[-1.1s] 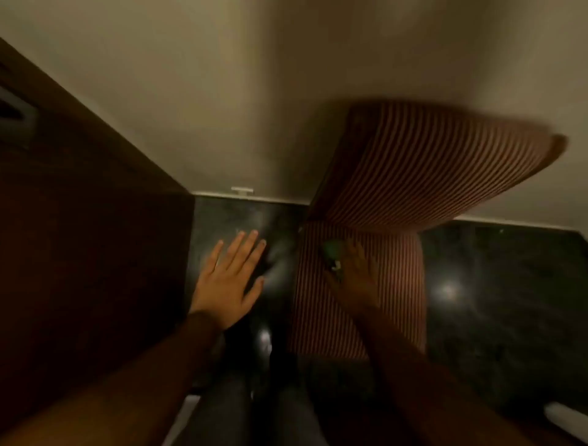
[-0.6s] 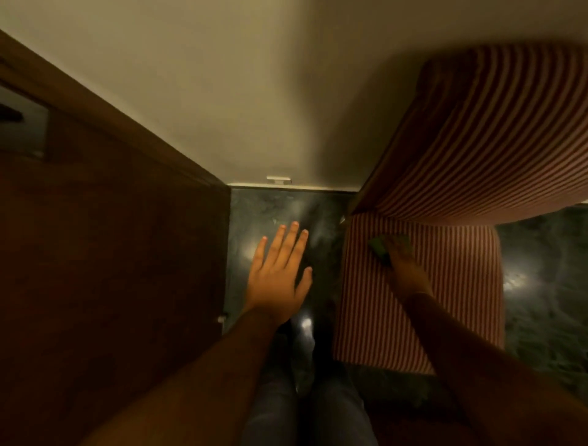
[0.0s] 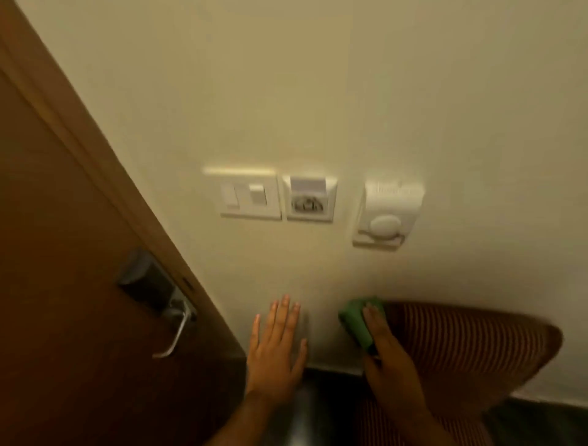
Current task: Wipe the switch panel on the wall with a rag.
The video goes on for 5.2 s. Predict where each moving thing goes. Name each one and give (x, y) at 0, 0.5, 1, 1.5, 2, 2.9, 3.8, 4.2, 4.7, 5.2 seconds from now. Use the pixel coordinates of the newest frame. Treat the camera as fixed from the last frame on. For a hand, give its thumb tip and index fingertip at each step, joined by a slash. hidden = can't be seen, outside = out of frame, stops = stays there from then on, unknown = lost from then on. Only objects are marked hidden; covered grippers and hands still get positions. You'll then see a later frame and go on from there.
green rag: (360, 321) (318, 232) (310, 218) (313, 226) (300, 229) (296, 220) (313, 219) (315, 219) (299, 223) (294, 217)
left hand: (302, 336)/(291, 298) (280, 156)/(258, 97) (277, 134)/(264, 79) (270, 129)/(259, 77) (264, 118)/(253, 63) stops
right hand: (369, 353)/(369, 310) (323, 263)/(327, 227) (309, 233)/(314, 203) (321, 243)/(317, 209) (308, 243)/(301, 211) (302, 247)/(310, 203) (309, 237)/(333, 201) (314, 237)/(332, 203) (303, 244)/(315, 204) (298, 234)/(309, 196)

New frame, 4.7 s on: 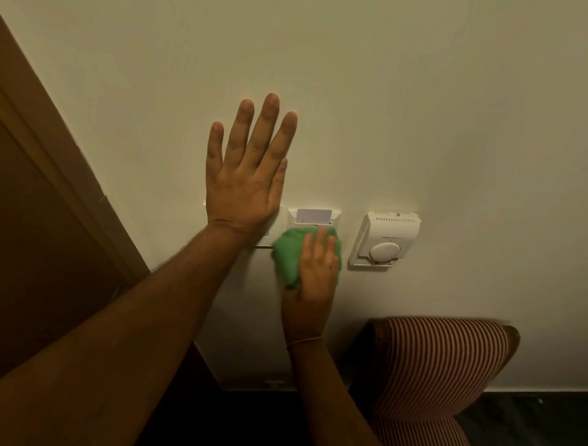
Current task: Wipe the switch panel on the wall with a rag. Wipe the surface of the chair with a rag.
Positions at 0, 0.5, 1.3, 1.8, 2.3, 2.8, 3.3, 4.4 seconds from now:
green rag: (301, 254) (298, 249) (305, 245) (307, 247) (282, 257) (293, 243) (301, 248) (366, 321)
left hand: (276, 155)/(274, 107) (274, 154)/(273, 107) (274, 155)/(273, 109) (275, 155)/(274, 110) (275, 154)/(272, 110) (275, 156)/(274, 109) (276, 154)/(276, 109) (288, 268)/(274, 226)
right hand: (303, 274)/(320, 236) (299, 264)/(315, 229) (304, 265)/(322, 229) (304, 263)/(324, 230) (276, 266)/(288, 239) (288, 254)/(303, 226) (294, 257)/(310, 228) (368, 337)/(375, 303)

